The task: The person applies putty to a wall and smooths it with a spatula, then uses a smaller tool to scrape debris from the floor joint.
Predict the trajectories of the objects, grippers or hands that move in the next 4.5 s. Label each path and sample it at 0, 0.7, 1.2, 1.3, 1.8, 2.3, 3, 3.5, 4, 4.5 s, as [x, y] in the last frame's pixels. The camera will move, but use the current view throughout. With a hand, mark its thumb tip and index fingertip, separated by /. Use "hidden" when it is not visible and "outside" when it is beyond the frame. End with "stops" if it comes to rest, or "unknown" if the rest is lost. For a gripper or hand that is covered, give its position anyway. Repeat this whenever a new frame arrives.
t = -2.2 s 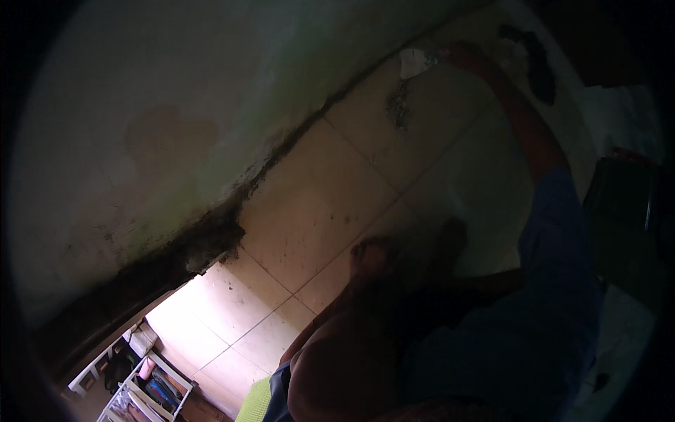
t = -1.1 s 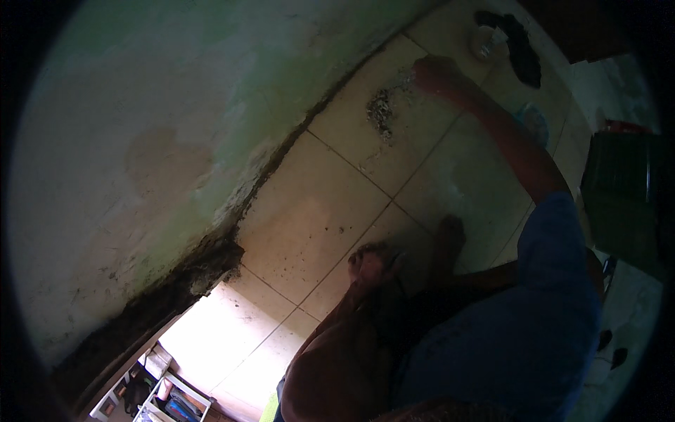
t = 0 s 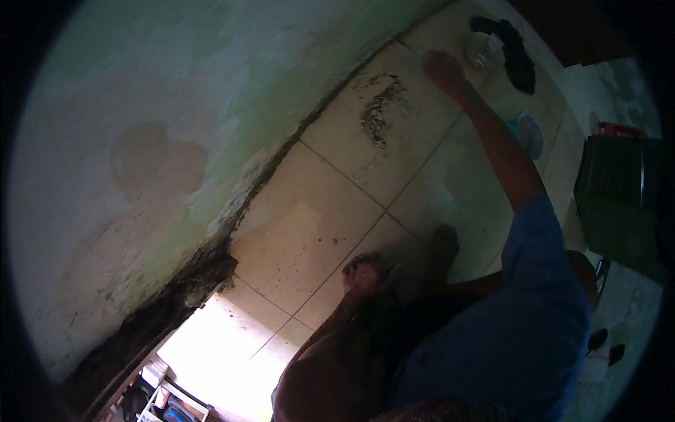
wide putty knife with teal handle: [423, 58] [429, 42] [403, 63] [395, 73] [374, 89] [387, 100] [407, 84] [371, 171] [400, 108] [395, 145]
small pile of plaster debris: [377, 114] [377, 114] [377, 114] [377, 114] [374, 116] [376, 121] [383, 118] [395, 110] stops
right hand: [428, 67]/[431, 67] [434, 48]/[437, 48] [412, 74]/[415, 74] [404, 88]/[408, 86] [393, 105]/[396, 104] [405, 108]/[407, 106] [419, 91]/[425, 90] [397, 158]/[380, 158] [424, 99]/[408, 97] [422, 131]/[406, 133]

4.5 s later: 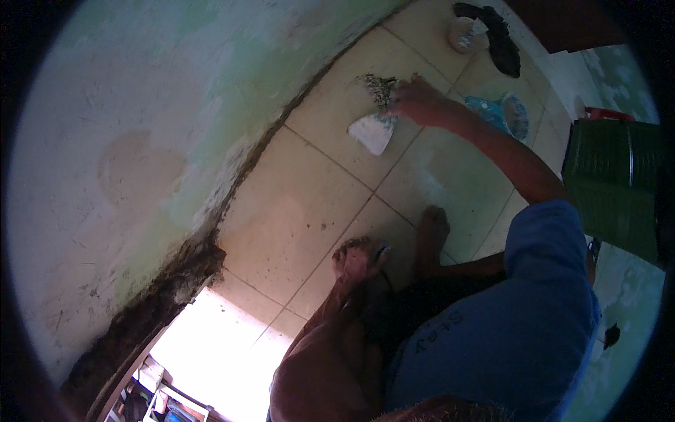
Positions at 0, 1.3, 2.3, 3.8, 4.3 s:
wide putty knife with teal handle: [378, 127] [428, 76] [398, 120] [390, 138] [398, 137]
narrow metal putty knife: [472, 33] [472, 33] [472, 33] [425, 128] [436, 125]
left hand: [385, 253]/[378, 243] [377, 250]/[371, 244] [405, 134]/[401, 141] [390, 148]/[389, 158] [397, 158]/[394, 154]
right hand: [404, 112]/[388, 115] [436, 114]/[443, 103] [439, 35]/[452, 32] [447, 161]/[442, 138] [443, 154]/[447, 138]

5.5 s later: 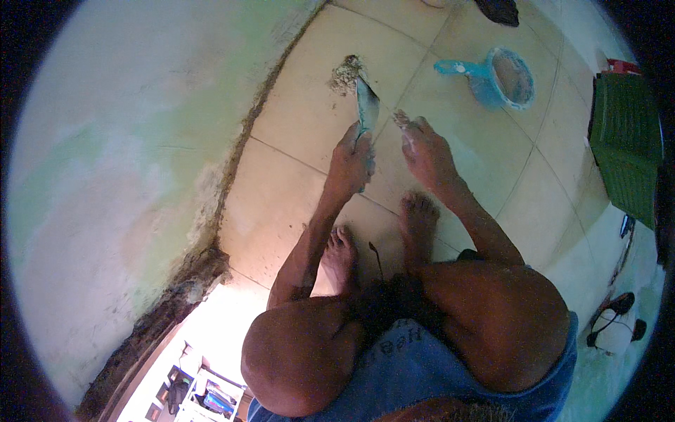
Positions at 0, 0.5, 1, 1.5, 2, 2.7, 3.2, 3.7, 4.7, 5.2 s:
wide putty knife with teal handle: [366, 116] [365, 115] [352, 113] [359, 111] [351, 111] [353, 116] [349, 119] [353, 124] [372, 131] [358, 120]
narrow metal putty knife: [398, 115] [396, 115] [426, 133] [393, 123] [385, 137] [419, 132] [406, 136] [413, 134] [419, 117] [388, 142]
left hand: [366, 136]/[369, 134] [366, 137]/[369, 134] [354, 133]/[357, 133] [364, 134]/[367, 130] [357, 134]/[360, 131] [356, 142]/[333, 120] [353, 147]/[335, 129] [352, 155]/[335, 130] [363, 169]/[354, 135] [356, 155]/[344, 123]
right hand: [406, 154]/[398, 122] [404, 157]/[395, 121] [419, 149]/[416, 130] [410, 131]/[412, 143] [408, 144]/[406, 155] [439, 171]/[433, 152] [428, 169]/[422, 154] [438, 162]/[429, 149] [422, 146]/[419, 112] [420, 181]/[405, 143]

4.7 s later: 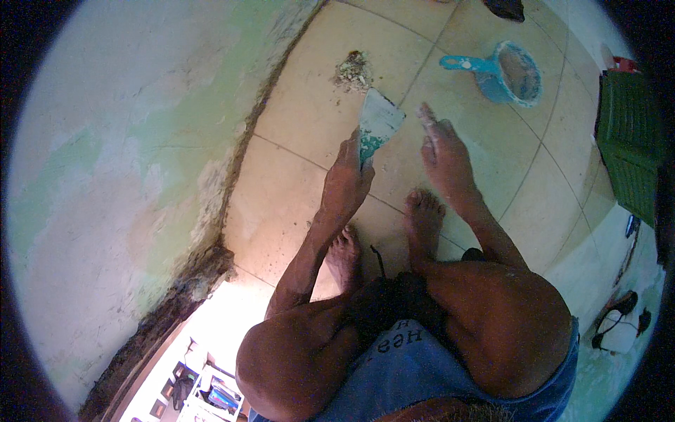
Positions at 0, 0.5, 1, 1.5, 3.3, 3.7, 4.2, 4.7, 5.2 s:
wide putty knife with teal handle: [376, 127] [361, 115] [346, 103] [334, 109] [318, 195] [304, 214] [340, 136] [369, 113] [357, 284]
narrow metal putty knife: [424, 112] [391, 138] [430, 112] [421, 105] [434, 133] [434, 139] stops
left hand: [367, 165]/[357, 130] [359, 151]/[346, 118] [329, 150]/[333, 117] [321, 154]/[321, 126] [315, 219]/[314, 212] [321, 231]/[318, 219] [302, 287]/[309, 278] [298, 270]/[282, 264] [235, 295]/[224, 288]
right hand: [427, 142]/[424, 106] [426, 178]/[409, 139] [440, 144]/[437, 110] [431, 128]/[425, 101] [454, 159]/[451, 138] [377, 214]/[361, 197] [357, 167]/[363, 171] [391, 161]/[395, 164] [372, 264]/[367, 257]

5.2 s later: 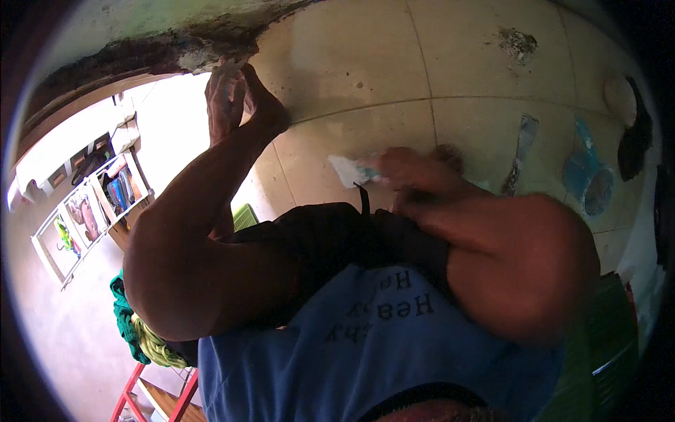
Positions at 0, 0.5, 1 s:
wide putty knife with teal handle: [356, 172] [425, 72] [284, 87]
left hand: [234, 80]/[229, 65] [207, 105]/[205, 93] [208, 124]/[210, 115]
right hand: [387, 168]/[388, 159] [406, 85]/[400, 75] [324, 84]/[309, 81]

